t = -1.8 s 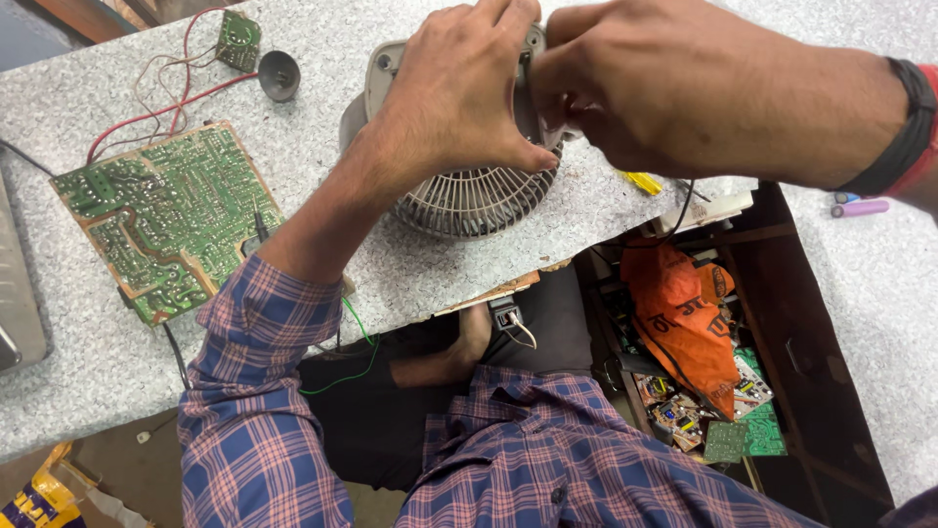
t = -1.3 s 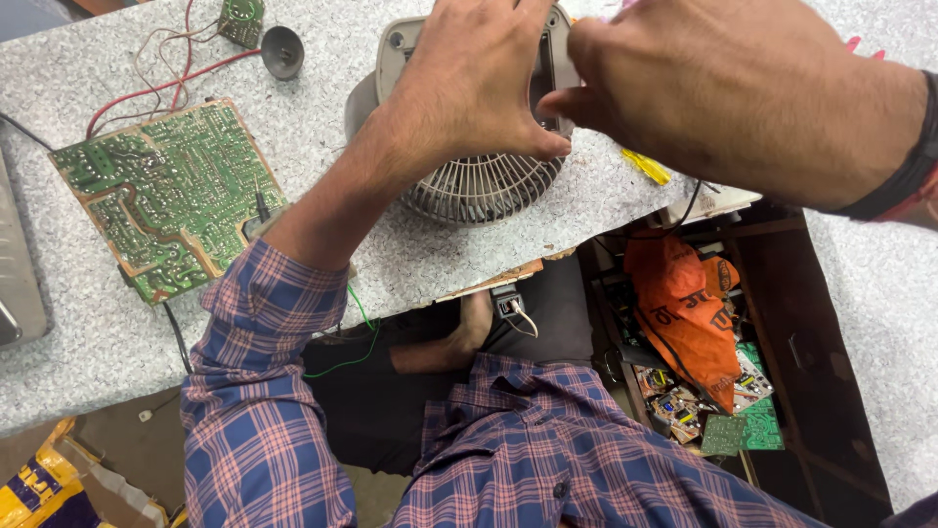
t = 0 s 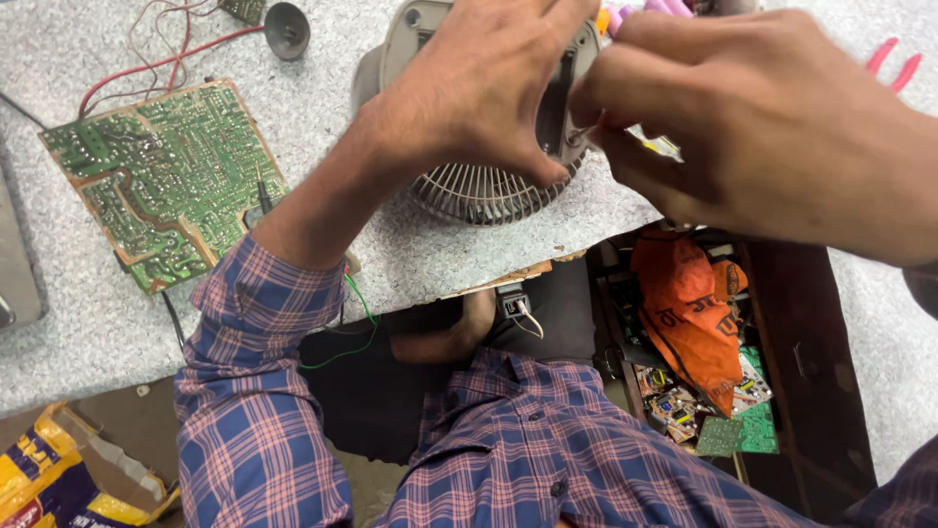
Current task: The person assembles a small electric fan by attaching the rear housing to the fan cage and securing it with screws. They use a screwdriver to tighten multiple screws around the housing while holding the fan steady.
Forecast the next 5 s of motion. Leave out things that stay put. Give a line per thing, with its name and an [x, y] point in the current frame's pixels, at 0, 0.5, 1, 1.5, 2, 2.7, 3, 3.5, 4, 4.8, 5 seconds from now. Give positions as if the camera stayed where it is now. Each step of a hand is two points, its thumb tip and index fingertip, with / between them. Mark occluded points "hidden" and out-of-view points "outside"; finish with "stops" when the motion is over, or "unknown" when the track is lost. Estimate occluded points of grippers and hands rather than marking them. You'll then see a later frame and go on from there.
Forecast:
small grey electric fan: hidden [500, 139] [488, 138] [479, 127] [482, 126] [479, 117] [478, 113] [476, 107] [495, 107] [495, 94] [500, 101]
red-handled screwdriver: [589, 128] [638, 118] [590, 138] [552, 120] [586, 124] hidden hidden hidden hidden hidden hidden
right hand: [621, 147]/[612, 111] [626, 123]/[618, 96] [583, 148]/[575, 124] [577, 141]/[541, 114] [572, 140]/[556, 109] [569, 95]/[517, 87] [549, 50]/[509, 52] [559, 59]/[513, 54] [597, 38]/[545, 50] [570, 89]/[530, 69] [606, 78]/[552, 77]

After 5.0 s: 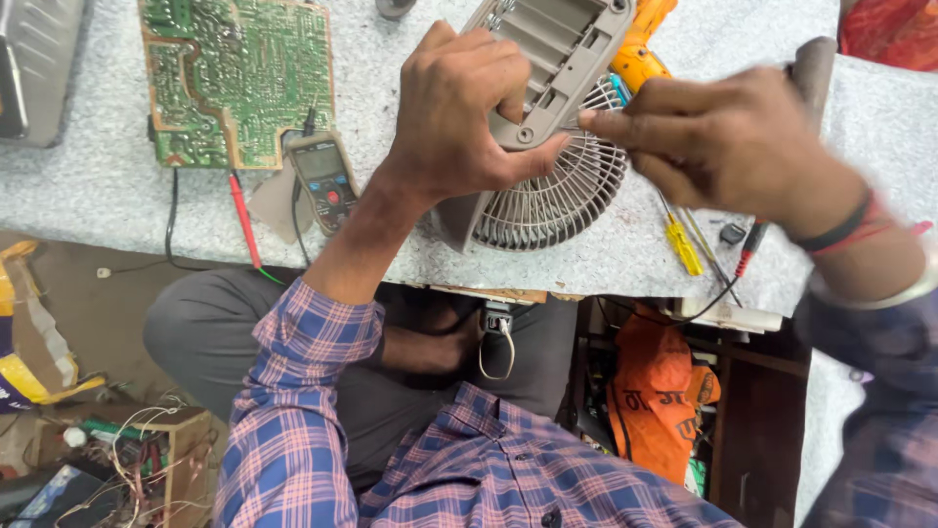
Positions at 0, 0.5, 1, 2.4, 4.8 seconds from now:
small grey electric fan: [539, 132] [543, 139] [543, 131] [558, 142] hidden
red-handled screwdriver: hidden hidden hidden [632, 195] [706, 186]
left hand: [562, 143]/[498, 121] [570, 150]/[503, 129] [583, 168]/[506, 131] [604, 163]/[565, 118] unknown
right hand: [639, 152]/[592, 131] [638, 153]/[590, 141] [608, 168]/[580, 146] [601, 165]/[610, 168] [675, 147]/[709, 170]

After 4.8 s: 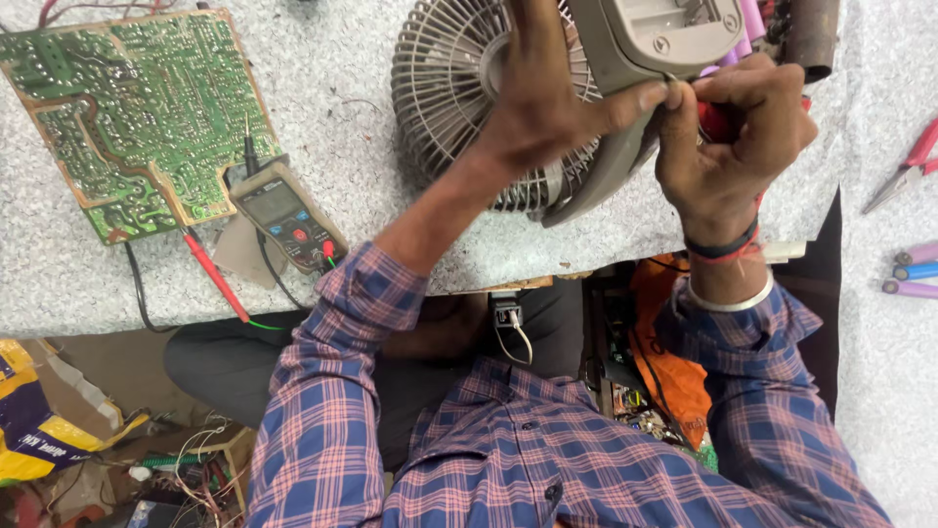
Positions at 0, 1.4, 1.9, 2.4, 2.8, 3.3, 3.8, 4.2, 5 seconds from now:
small grey electric fan: hidden [532, 79] [536, 77] [535, 79] [536, 82] [546, 66] [528, 71] [518, 75] [510, 78]
red-handled screwdriver: [712, 117] [755, 67] [733, 87] [727, 102] [722, 112] [738, 73] [698, 108] [686, 109] [634, 117]
right hand: [671, 79]/[713, 97] [703, 79]/[737, 83] [705, 88]/[730, 101] [698, 85]/[729, 93] [683, 86]/[725, 109] [695, 91]/[751, 83] [661, 90]/[708, 99] [637, 90]/[685, 110] [597, 94]/[642, 103]

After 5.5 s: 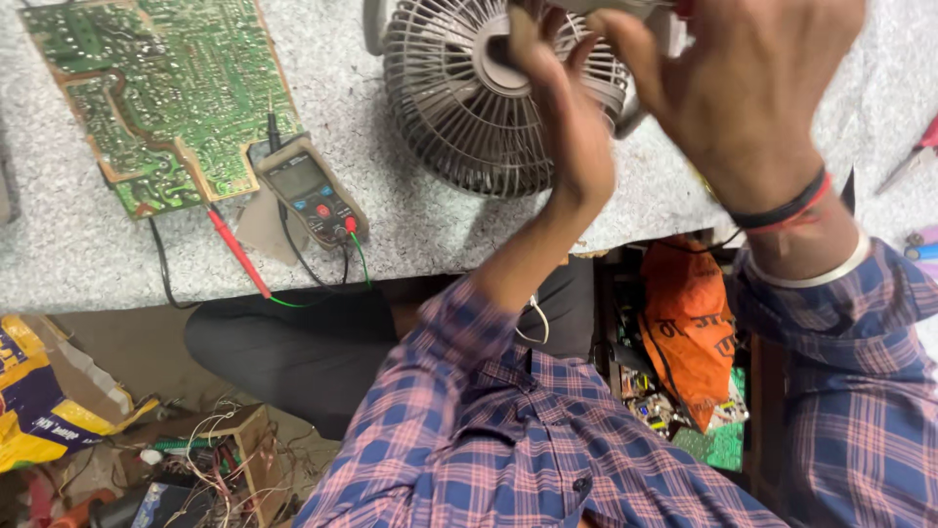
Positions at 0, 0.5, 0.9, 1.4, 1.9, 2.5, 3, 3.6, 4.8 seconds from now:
small grey electric fan: [501, 73] [538, 71] [550, 81] [545, 83] [528, 88] [535, 90] [533, 87] [537, 83] [540, 68]
red-handled screwdriver: [680, 9] outside outside [611, 44] [605, 52] [637, 90] [631, 95] [628, 108] hidden
left hand: [538, 79]/[546, 10] [541, 61]/outside [568, 63]/outside [584, 66]/outside [556, 112]/outside [577, 114]/outside [586, 109]/outside [566, 118]/outside [595, 167]/[441, 4]
right hand: [635, 58]/[688, 30] [653, 23]/outside [625, 47]/[688, 3] [608, 64]/[638, 58] [596, 70]/[626, 54] [595, 95]/[618, 91] [583, 82]/[605, 93] [584, 92]/[606, 109] [586, 142]/[606, 144]

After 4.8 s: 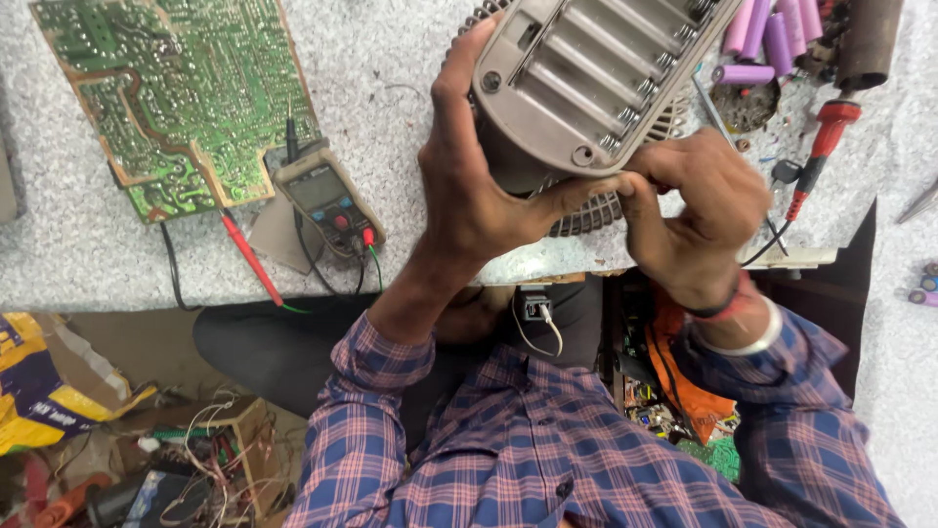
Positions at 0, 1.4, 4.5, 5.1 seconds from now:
small grey electric fan: [579, 95] [559, 82] [431, 86] [494, 117]
red-handled screwdriver: hidden [726, 105] hidden [652, 154]
right hand: [615, 165]/[636, 168] [706, 60]/[710, 59] [598, 74]/[603, 87] [625, 145]/[618, 122]

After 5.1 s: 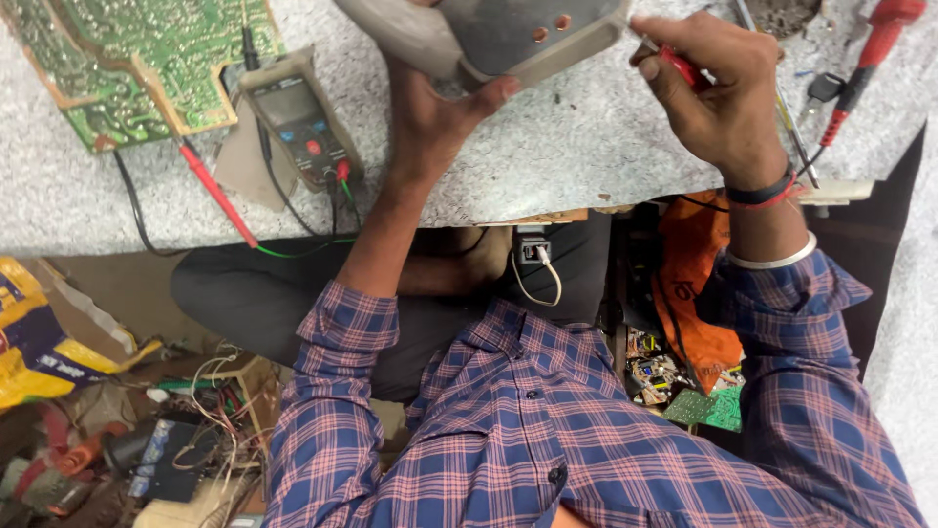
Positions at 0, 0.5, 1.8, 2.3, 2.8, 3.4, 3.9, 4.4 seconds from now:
small grey electric fan: [491, 29] [560, 32] [562, 66] [564, 78] [550, 89] [546, 73] stops
red-handled screwdriver: [677, 65] hidden hidden hidden hidden hidden hidden [577, 119]
left hand: [513, 89]/[444, 5] [537, 98]/[482, 34] [557, 96]/[509, 36] [561, 100]/[516, 42] [559, 113]/[512, 61] [556, 102]/[513, 54] [558, 98]/[515, 57] [551, 96]/[515, 55]
right hand: [645, 56]/[638, 25] [590, 108]/[556, 92] [600, 118]/[593, 104] [600, 119]/[607, 121] [571, 143]/[571, 133] [562, 119]/[573, 98] [566, 110]/[575, 94] [564, 111]/[574, 96]

